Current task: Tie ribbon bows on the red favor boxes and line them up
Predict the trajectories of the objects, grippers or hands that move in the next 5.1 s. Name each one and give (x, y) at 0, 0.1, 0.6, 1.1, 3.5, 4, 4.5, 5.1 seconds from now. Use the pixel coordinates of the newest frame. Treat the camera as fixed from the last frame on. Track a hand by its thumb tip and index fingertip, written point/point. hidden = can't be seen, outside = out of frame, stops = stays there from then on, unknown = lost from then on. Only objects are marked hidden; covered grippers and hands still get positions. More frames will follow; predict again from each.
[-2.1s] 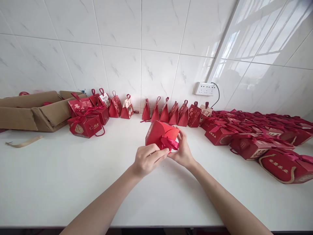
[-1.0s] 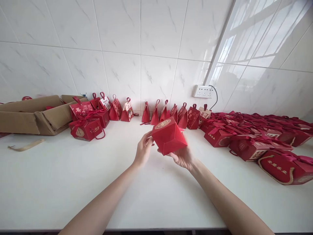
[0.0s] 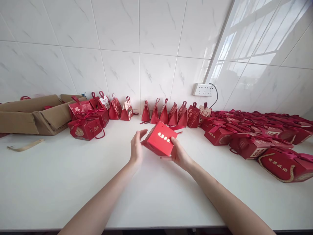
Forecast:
red square favor box with ribbon bow: (218, 135) (218, 135) (218, 135) (218, 135) (218, 135) (218, 135) (217, 133) (202, 137)
left hand: (138, 131)/(147, 132) (137, 131)/(146, 130) (150, 135)/(150, 135) (160, 145)/(160, 146) unknown
right hand: (169, 138)/(164, 135) (167, 142)/(170, 130) (167, 151)/(177, 128) (168, 152)/(176, 128) unknown

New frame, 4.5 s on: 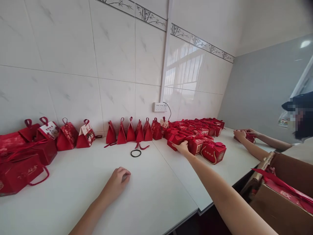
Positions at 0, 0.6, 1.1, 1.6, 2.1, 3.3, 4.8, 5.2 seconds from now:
red square favor box with ribbon bow: (176, 141) (165, 148) (126, 169) (137, 170) (136, 175) (131, 175) (134, 178) (134, 178)
left hand: (129, 175)/(131, 177) (130, 174)/(131, 174) (115, 162)/(117, 153) (130, 171)/(128, 155) (122, 158)/(122, 168) (122, 162)/(122, 162) (116, 169)/(105, 178) (105, 163)/(104, 167)
right hand: (172, 141)/(179, 139) (164, 150)/(170, 142) (135, 180)/(134, 156) (146, 154)/(145, 159) (147, 154)/(151, 162) (159, 144)/(157, 150) (150, 163)/(158, 166) (155, 154)/(156, 164)

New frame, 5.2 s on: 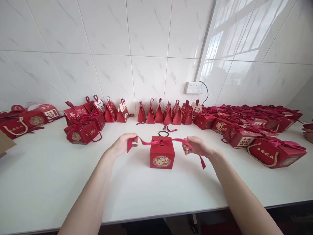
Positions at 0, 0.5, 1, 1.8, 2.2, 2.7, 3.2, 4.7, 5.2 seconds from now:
red square favor box with ribbon bow: (162, 153) (162, 153) (163, 154) (163, 157) (165, 159) stops
left hand: (137, 135)/(136, 138) (154, 142)/(148, 151) (156, 143)/(149, 149) (155, 143)/(148, 149) (157, 143)/(151, 149) (162, 131)/(162, 132) (160, 142)/(162, 146) (165, 142)/(165, 152) (164, 141)/(168, 146)
right hand: (185, 136)/(186, 146) (173, 145)/(177, 153) (166, 140)/(161, 142) (163, 141)/(165, 137) (160, 142)/(161, 144) (160, 143)/(160, 146) (164, 140)/(164, 144) (171, 147)/(171, 148) (171, 141)/(168, 146)

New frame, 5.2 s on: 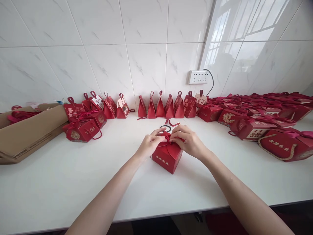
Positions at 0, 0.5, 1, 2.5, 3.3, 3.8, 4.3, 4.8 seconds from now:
left hand: (166, 137)/(170, 142) (167, 136)/(169, 143) (166, 136)/(169, 141) (162, 135)/(162, 144) (160, 141)/(161, 141) stops
right hand: (172, 136)/(170, 142) (171, 137)/(170, 140) (173, 138)/(173, 141) (173, 140)/(175, 142) (175, 148)/(174, 151) (178, 148)/(176, 150) (179, 149)/(178, 151) (181, 150)/(179, 153)

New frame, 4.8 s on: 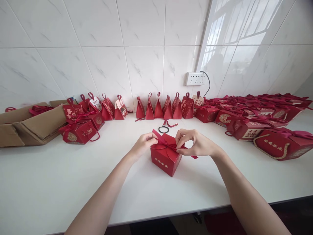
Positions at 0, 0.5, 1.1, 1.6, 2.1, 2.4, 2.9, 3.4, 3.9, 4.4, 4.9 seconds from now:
red square favor box with ribbon bow: (166, 156) (167, 158) (168, 159) (172, 159) (172, 167) (173, 167) (171, 166) (167, 168) stops
left hand: (158, 141)/(157, 144) (158, 140)/(157, 143) (158, 132)/(156, 138) (171, 164)/(168, 129) (163, 140)/(162, 141) (164, 156)/(162, 154) (164, 147)/(159, 150) (160, 148)/(161, 142) (160, 149)/(158, 150) (159, 152)/(163, 152) (163, 153)/(166, 155)
right hand: (179, 151)/(178, 154) (180, 154)/(180, 157) (175, 134)/(174, 142) (172, 133)/(168, 135) (177, 130)/(176, 137) (176, 150)/(176, 149) (174, 142)/(184, 151) (171, 143)/(183, 151) (170, 145)/(183, 151) (171, 143)/(184, 148) (174, 147)/(177, 150)

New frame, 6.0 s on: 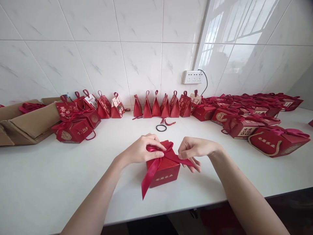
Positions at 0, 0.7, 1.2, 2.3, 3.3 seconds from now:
left hand: (164, 154)/(167, 152) (164, 154)/(166, 151) (164, 154)/(166, 152) (147, 146)/(146, 154) (145, 155)/(141, 168)
right hand: (179, 160)/(188, 166) (179, 174)/(196, 177) (169, 132)/(180, 148) (168, 147)/(176, 152) (178, 176)/(165, 138)

